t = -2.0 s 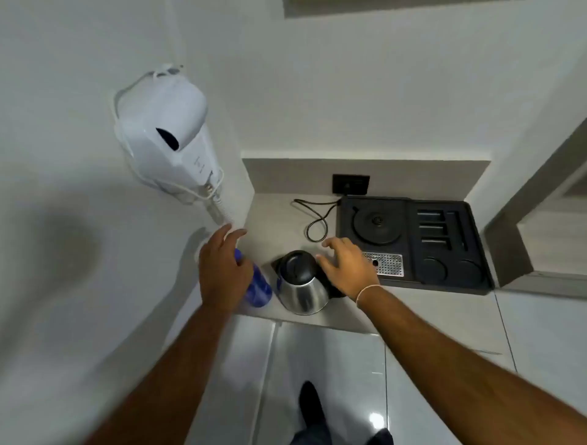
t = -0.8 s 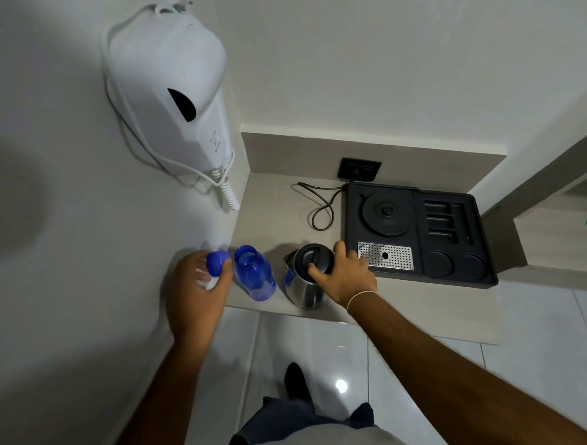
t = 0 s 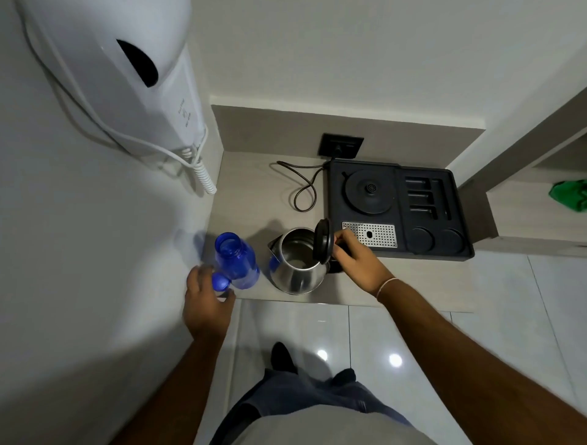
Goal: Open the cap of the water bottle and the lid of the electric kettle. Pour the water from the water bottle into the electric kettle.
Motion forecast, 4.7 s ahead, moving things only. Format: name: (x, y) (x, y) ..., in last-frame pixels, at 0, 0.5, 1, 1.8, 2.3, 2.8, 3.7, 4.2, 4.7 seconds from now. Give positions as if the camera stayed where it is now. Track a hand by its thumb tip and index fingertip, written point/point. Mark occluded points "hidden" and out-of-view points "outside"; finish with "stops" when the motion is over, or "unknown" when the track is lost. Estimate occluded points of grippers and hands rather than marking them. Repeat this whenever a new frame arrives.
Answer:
blue plastic water bottle: (237, 261) (234, 259) (234, 256) (259, 281) (254, 286) (253, 287) (256, 284) (263, 271) (243, 251)
steel electric kettle with black lid: (299, 262) (304, 262) (310, 261) (317, 263) (317, 263) (314, 263) (313, 264) (315, 265) (304, 261)
left hand: (230, 296)/(213, 275) (264, 273)/(230, 245) (263, 270)/(239, 247) (278, 307)/(252, 254) (272, 310)/(246, 252) (268, 312)/(244, 253) (267, 307)/(247, 249) (282, 296)/(260, 248) (271, 264)/(242, 230)
right hand: (328, 245)/(331, 250) (333, 242)/(326, 253) (331, 243)/(326, 254) (335, 242)/(330, 257) (338, 241)/(332, 257) (335, 243)/(330, 257) (333, 243)/(331, 257) (328, 243)/(331, 251) (295, 248)/(318, 238)

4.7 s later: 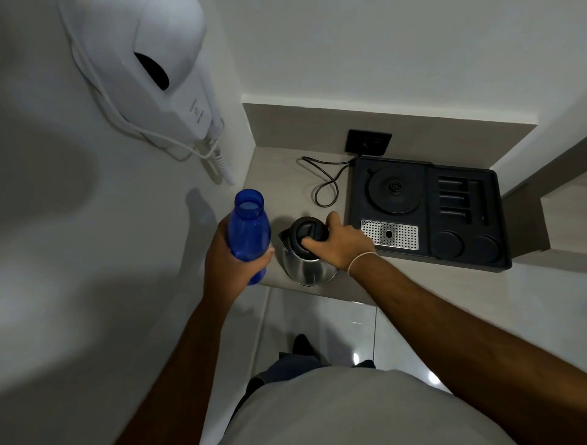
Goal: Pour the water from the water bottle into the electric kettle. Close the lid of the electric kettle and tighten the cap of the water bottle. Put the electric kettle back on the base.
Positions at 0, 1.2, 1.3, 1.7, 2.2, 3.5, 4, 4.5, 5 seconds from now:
blue plastic water bottle: (249, 237) (250, 245) (249, 246) (255, 247) stops
blue bottle cap: hidden hidden hidden (241, 268) (210, 254) (236, 228) stops
steel electric kettle with black lid: (308, 252) (309, 253) (309, 253) (309, 253) (308, 252) (310, 254) (312, 257) (349, 222) (408, 168)
left hand: (273, 250)/(247, 217) (273, 260)/(247, 226) (272, 262)/(244, 228) (245, 286)/(241, 270) (218, 258)/(191, 240) (251, 226)/(230, 200) (269, 239)/(270, 194) (334, 199)/(319, 160) (373, 194)/(365, 156)
right hand: (301, 239)/(327, 232) (304, 244)/(329, 232) (304, 244)/(329, 232) (304, 243)/(329, 232) (303, 241)/(330, 232) (303, 242)/(330, 234) (335, 237)/(345, 270) (391, 211)/(391, 230) (457, 148)/(464, 167)

